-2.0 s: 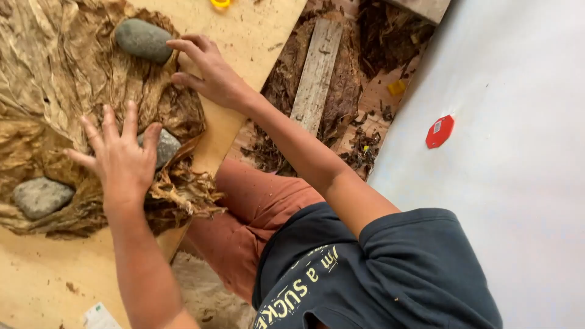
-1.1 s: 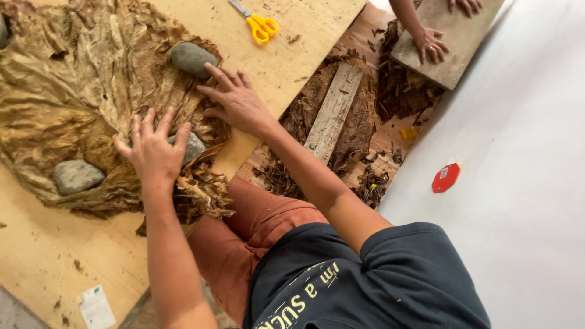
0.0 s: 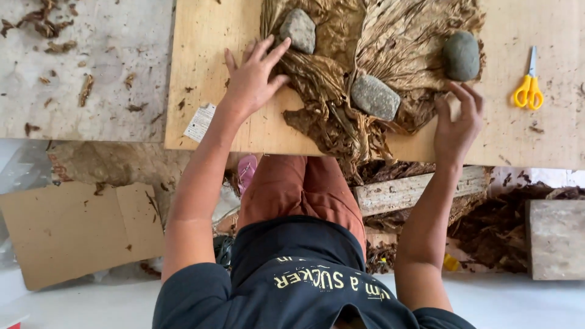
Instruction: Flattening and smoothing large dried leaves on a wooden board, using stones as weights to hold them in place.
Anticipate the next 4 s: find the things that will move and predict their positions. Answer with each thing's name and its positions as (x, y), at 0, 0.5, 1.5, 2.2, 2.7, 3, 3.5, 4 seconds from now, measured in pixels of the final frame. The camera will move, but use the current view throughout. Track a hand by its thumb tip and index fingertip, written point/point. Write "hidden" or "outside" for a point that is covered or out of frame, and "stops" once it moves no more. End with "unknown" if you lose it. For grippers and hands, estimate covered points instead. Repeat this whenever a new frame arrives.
long crumpled brown dried leaf: hidden hidden outside outside outside outside (166, 6) (57, 77)
left hand: (289, 79)/(288, 40) (313, 119)/(330, 101) (316, 7)/outside outside outside outside (178, 71)/(182, 69) (150, 148)/(148, 135)
right hand: (439, 97)/(450, 83) (369, 107)/(379, 77) (330, 144)/(334, 108) (329, 141)/(331, 112) (328, 141)/(329, 114) (327, 141)/(329, 115) (322, 141)/(327, 115) (328, 142)/(327, 117)

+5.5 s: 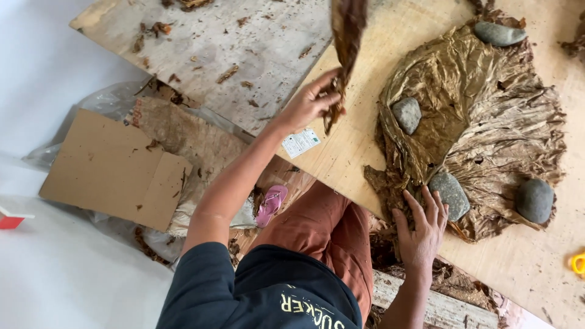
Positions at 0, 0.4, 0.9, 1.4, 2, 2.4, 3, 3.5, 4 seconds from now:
long crumpled brown dried leaf: (348, 27) (299, 15) (170, 23) (273, 55) (366, 94) (394, 73) (424, 79) (417, 72) (425, 83)
left hand: (336, 99)/(345, 69) (300, 61)/(297, 48) (215, 66)/(209, 61) (256, 49)/(257, 46) (340, 141)/(348, 131) (388, 135)/(382, 116) (429, 80)/(382, 77) (393, 75)/(385, 59) (410, 70)/(392, 63)
right hand: (397, 209)/(407, 191) (397, 212)/(407, 194) (397, 209)/(406, 192) (397, 212)/(409, 195) (413, 219)/(424, 198) (432, 137)/(418, 122) (428, 99)/(433, 87) (427, 98)/(426, 97) (456, 87)/(450, 92)

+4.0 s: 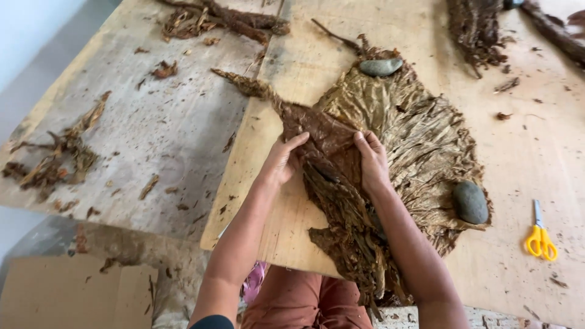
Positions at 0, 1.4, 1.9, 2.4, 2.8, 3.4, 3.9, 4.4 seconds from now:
long crumpled brown dried leaf: (324, 142) (330, 136) (338, 147) (331, 150) (352, 136) (294, 147) (292, 160) (332, 162)
left hand: (311, 130)/(298, 123) (287, 124)/(283, 117) (287, 131)/(291, 115) (278, 130)/(280, 121) (292, 136)/(264, 123) (298, 146)/(316, 142) (304, 151)/(313, 140) (334, 167)/(314, 148)
right hand: (355, 134)/(352, 139) (389, 132)/(387, 128) (398, 142)/(383, 141) (390, 145)/(383, 140) (414, 120)/(418, 105) (279, 208)/(268, 181) (307, 200)/(327, 154) (351, 151)/(353, 148)

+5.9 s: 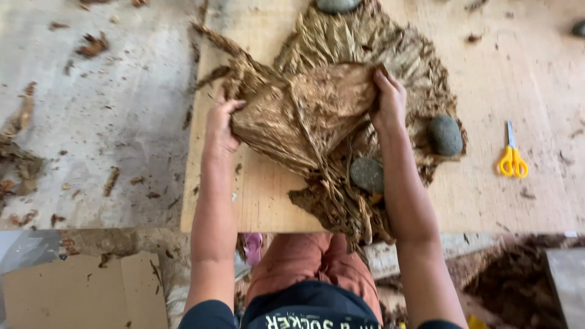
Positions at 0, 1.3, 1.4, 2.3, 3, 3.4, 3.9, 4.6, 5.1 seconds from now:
long crumpled brown dried leaf: (302, 114) (310, 147) (314, 136) (339, 149) (314, 132) (303, 139) (306, 152) (312, 137) (310, 142)
left hand: (245, 103)/(225, 83) (304, 136)/(301, 114) (306, 136)/(305, 111) (322, 189)/(327, 114) (272, 143)/(283, 125) (253, 118)/(254, 90) (308, 133)/(305, 104) (307, 112)/(299, 113) (304, 125)/(292, 112)
right hand: (376, 71)/(375, 70) (344, 110)/(303, 115) (339, 98)/(314, 101) (406, 78)/(367, 87) (380, 82)/(362, 74) (331, 116)/(340, 88) (311, 141)/(306, 117) (336, 103)/(342, 94) (348, 103)/(347, 104)

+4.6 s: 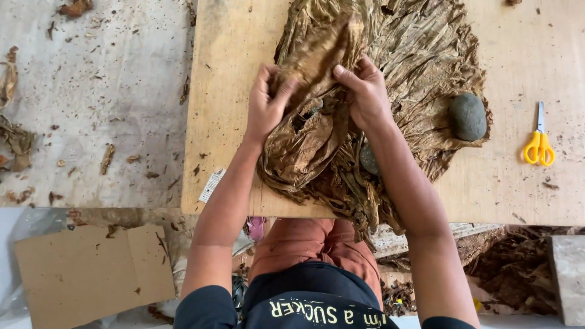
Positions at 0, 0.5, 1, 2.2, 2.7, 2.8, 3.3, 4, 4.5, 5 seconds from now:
long crumpled brown dried leaf: (309, 110) (306, 115) (294, 140) (317, 142) (306, 146) (303, 147) (298, 143) (292, 160) (295, 152) (292, 145)
left hand: (302, 80)/(294, 81) (297, 95)/(285, 79) (306, 97)/(302, 89) (320, 102)/(321, 90) (297, 75)/(288, 75) (296, 76)/(285, 74) (274, 71)/(268, 64) (312, 94)/(326, 76) (318, 131)/(317, 106) (315, 94)/(311, 80)
right hand: (337, 71)/(344, 60) (351, 71)/(349, 72) (302, 115)/(304, 107) (343, 74)/(345, 63) (343, 80)/(348, 81) (344, 78)/(353, 72) (366, 58)/(362, 55) (330, 89)/(321, 80) (371, 51)/(370, 43) (314, 103)/(302, 98)

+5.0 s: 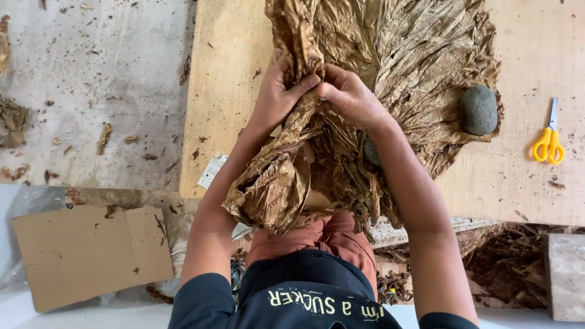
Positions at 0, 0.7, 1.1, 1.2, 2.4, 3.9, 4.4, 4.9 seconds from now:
long crumpled brown dried leaf: (292, 133) (298, 120) (302, 112) (298, 112) (285, 102) (311, 94) stops
left hand: (318, 80)/(314, 65) (298, 66)/(291, 45) (304, 93)/(308, 56) (305, 83)/(298, 39) (256, 47)/(260, 34) (318, 72)/(308, 73) (331, 82)/(319, 71) (315, 69)/(306, 59)
right hand: (317, 90)/(305, 84) (352, 51)/(353, 51) (360, 44)/(367, 17) (347, 50)/(365, 28) (320, 83)/(326, 64) (323, 86)/(325, 84) (324, 81)/(327, 73) (334, 79)/(335, 66)

